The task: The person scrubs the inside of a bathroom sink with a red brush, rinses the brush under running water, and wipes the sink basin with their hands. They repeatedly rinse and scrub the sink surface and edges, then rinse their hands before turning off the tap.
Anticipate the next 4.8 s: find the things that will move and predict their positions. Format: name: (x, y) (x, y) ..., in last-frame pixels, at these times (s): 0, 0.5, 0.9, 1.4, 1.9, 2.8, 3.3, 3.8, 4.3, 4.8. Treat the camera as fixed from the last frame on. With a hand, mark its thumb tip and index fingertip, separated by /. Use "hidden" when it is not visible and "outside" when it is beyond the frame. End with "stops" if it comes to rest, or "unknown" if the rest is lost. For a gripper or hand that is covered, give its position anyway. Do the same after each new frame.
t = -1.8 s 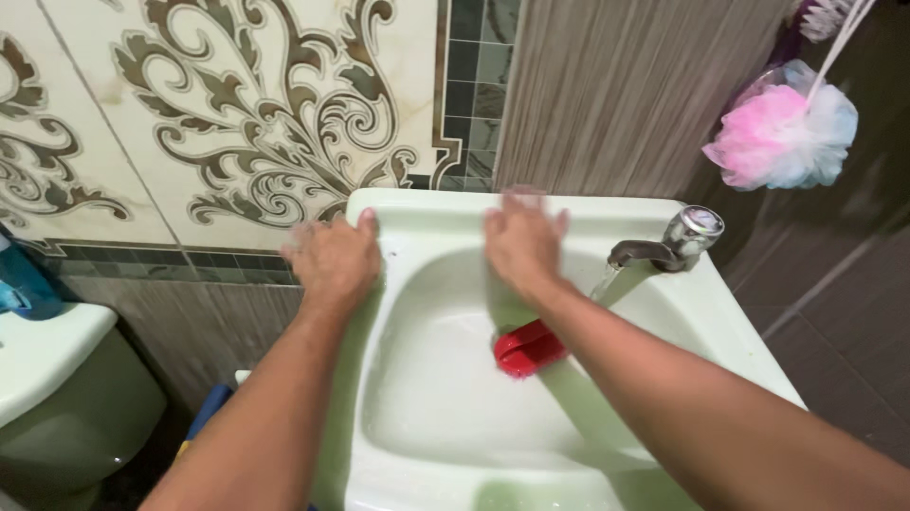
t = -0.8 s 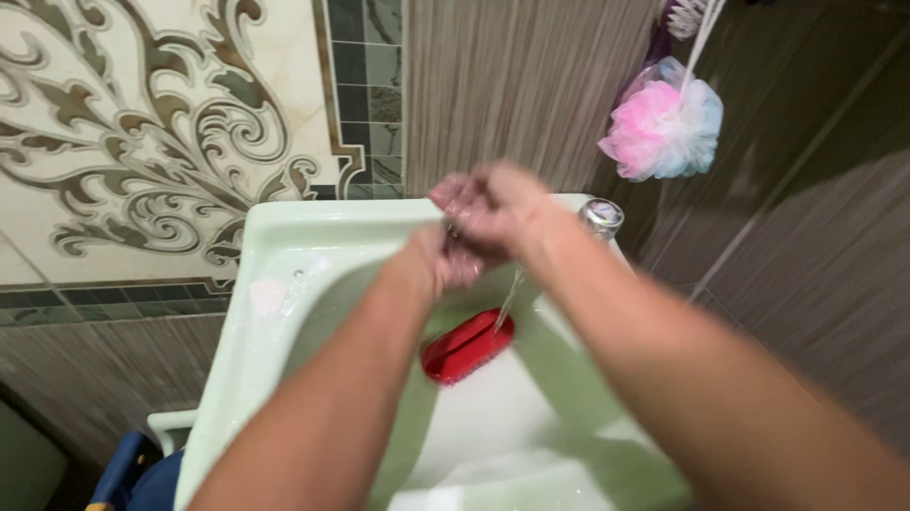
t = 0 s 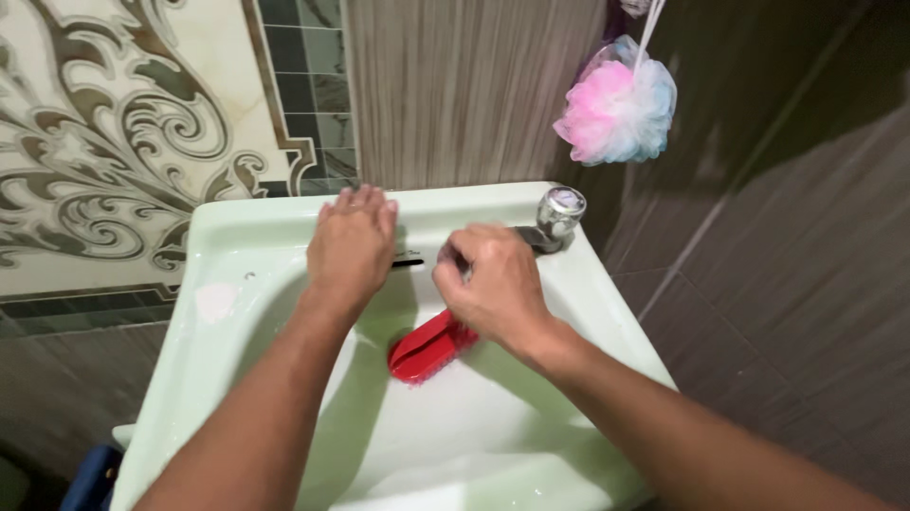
left hand: (389, 212)/(375, 194) (361, 337)/(340, 283) (423, 312)/(419, 255) (370, 297)/(371, 286) (290, 237)/(304, 260) outside/(68, 371) (97, 348)/(131, 362) (159, 406)/(129, 376) (178, 429)/(131, 380) (262, 408)/(212, 366)
right hand: (450, 249)/(453, 252) (414, 272)/(399, 272) (415, 130)/(405, 146) (431, 268)/(423, 270) (414, 267)/(402, 273) (72, 500)/(79, 448) (146, 445)/(142, 396) (395, 285)/(383, 295) (278, 358)/(201, 316) (349, 336)/(313, 283)

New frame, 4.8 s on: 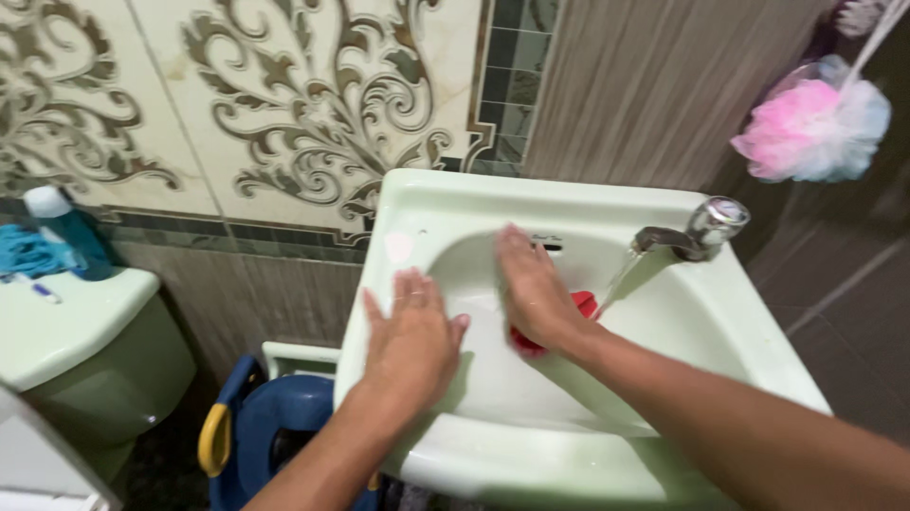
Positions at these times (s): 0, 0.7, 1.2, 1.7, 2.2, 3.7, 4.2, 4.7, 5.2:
left hand: (461, 318)/(426, 277) (626, 261)/(618, 259) (539, 257)/(582, 261) (541, 252)/(574, 253) (646, 270)/(666, 283) (680, 146)/(677, 158) (661, 167)/(638, 179) (556, 256)/(577, 255) (644, 137)/(651, 170)
right hand: (518, 285)/(500, 234) (619, 355)/(605, 288) (613, 275)/(606, 266) (606, 250)/(605, 253) (687, 310)/(702, 284) (687, 168)/(685, 185) (675, 215)/(674, 219) (569, 238)/(595, 246) (697, 114)/(682, 136)

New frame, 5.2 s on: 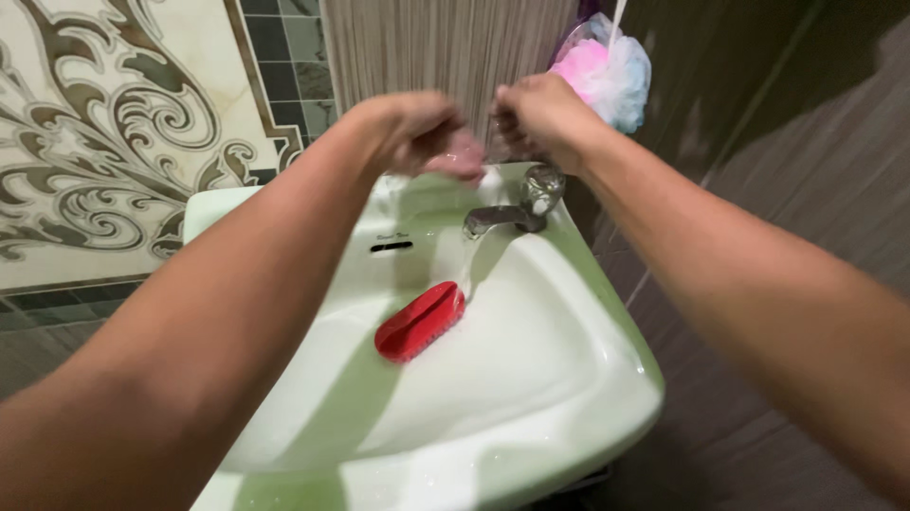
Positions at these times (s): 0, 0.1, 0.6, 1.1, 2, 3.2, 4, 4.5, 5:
left hand: (458, 126)/(475, 158) (496, 102)/(511, 140) (523, 156)/(518, 193) (425, 265)/(445, 281) (546, 259)/(537, 263) (538, 455)/(535, 410) (476, 388)/(478, 394) (369, 304)/(392, 305) (361, 308)/(372, 312)
right hand: (496, 95)/(490, 120) (518, 117)/(502, 132) (524, 249)/(541, 201) (446, 261)/(445, 276) (564, 354)/(543, 314) (534, 418)/(524, 380) (465, 219)/(468, 222) (438, 241)/(418, 243) (381, 311)/(373, 289)

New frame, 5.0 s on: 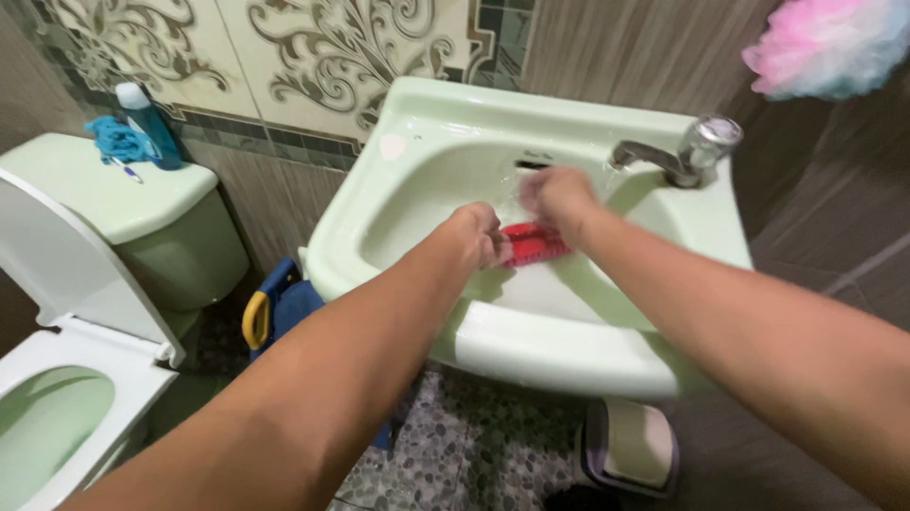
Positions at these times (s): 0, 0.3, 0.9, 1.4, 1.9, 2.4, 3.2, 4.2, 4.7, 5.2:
red scrub brush: (532, 243) (555, 189) (537, 175) (516, 143) (586, 214) (577, 222) (600, 280) (491, 250) (507, 288) (446, 296)
left hand: (499, 219)/(506, 225) (490, 205)/(490, 214) (517, 210)/(519, 215) (482, 198)/(488, 207) (518, 207)/(523, 215) (481, 198)/(487, 203) (515, 220)/(522, 223) (398, 166)/(411, 159) (308, 200)/(309, 179) (313, 208)/(312, 194)
right hand: (521, 213)/(520, 195) (540, 226)/(555, 207) (534, 209)/(533, 207) (506, 163)/(526, 165) (560, 229)/(560, 222) (542, 236)/(544, 233) (569, 272)/(585, 270) (466, 229)/(485, 234) (463, 272)/(473, 275) (386, 288)/(413, 284)

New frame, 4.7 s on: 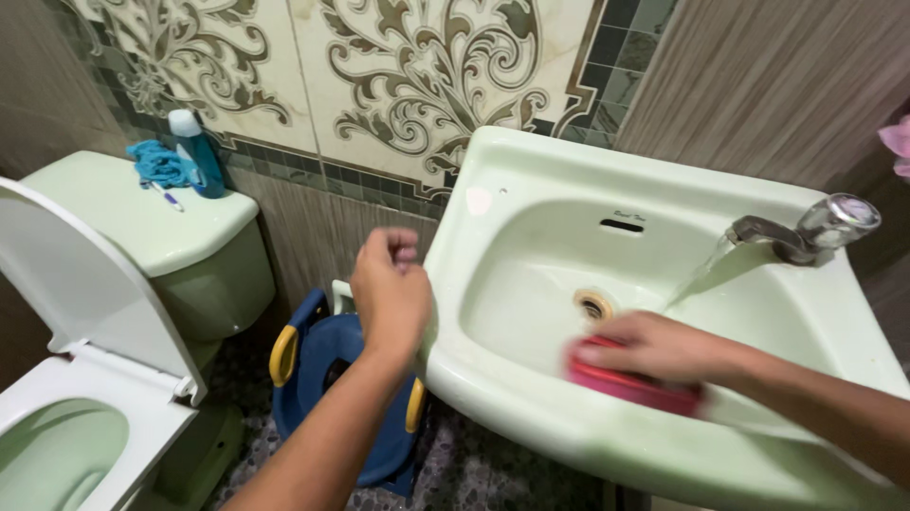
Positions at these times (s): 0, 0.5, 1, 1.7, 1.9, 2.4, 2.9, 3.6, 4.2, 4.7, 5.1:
red scrub brush: (636, 380) (613, 409) (691, 385) (648, 349) (648, 349) (648, 349) (648, 349) (648, 349) (648, 349) (648, 349) (676, 314)
left hand: (420, 264)/(422, 241) (418, 270)/(417, 255) (457, 266)/(462, 250) (674, 255)/(703, 254) (670, 258)/(689, 260) (443, 236)/(456, 245) (585, 389)/(569, 364) (397, 334)/(416, 312) (494, 394)/(438, 385) (748, 402)/(718, 333) (649, 348)/(645, 341)
right hand: (581, 355)/(580, 353) (538, 391)/(553, 380) (635, 361)/(646, 346) (731, 255)/(720, 251) (730, 254)/(715, 250) (500, 233)/(490, 247) (646, 404)/(644, 390) (497, 302)/(491, 324) outside/(780, 445) (780, 383)/(751, 354) (667, 308)/(650, 294)

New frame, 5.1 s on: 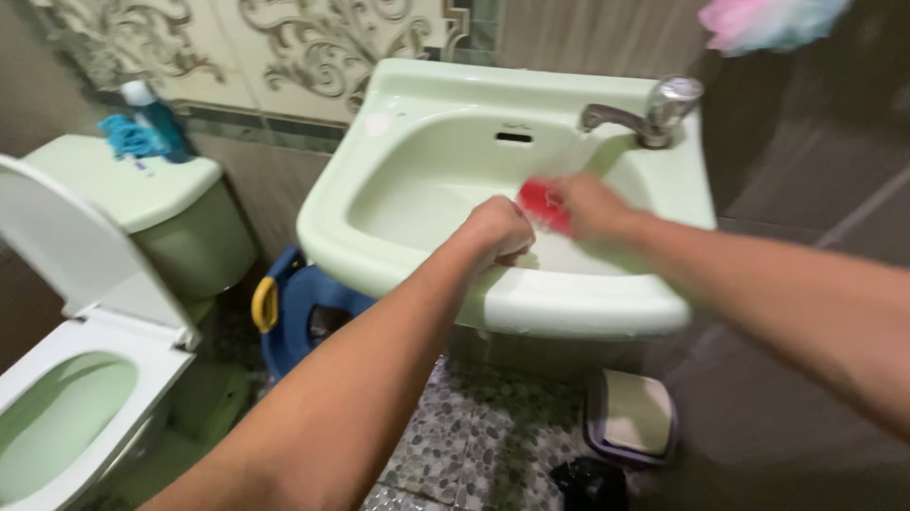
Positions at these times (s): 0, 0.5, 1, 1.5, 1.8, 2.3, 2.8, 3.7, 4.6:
red scrub brush: (549, 206) (664, 178) (745, 199) (751, 165) (717, 253) (746, 257) (696, 342) (461, 313) (516, 336)
left hand: (527, 237)/(528, 234) (632, 191)/(625, 192) (697, 222)/(659, 182) (698, 235)/(669, 188) (697, 227)/(667, 184) (683, 214)/(653, 173) (675, 244)/(684, 219) (442, 341)/(449, 339) (479, 314)/(502, 315)
right hand: (547, 204)/(537, 197) (671, 181)/(691, 167) (754, 178)/(724, 201) (755, 147)/(736, 165) (686, 228)/(673, 226) (744, 242)/(719, 240) (722, 336)/(704, 326) (481, 313)/(474, 326) (543, 365)/(553, 378)

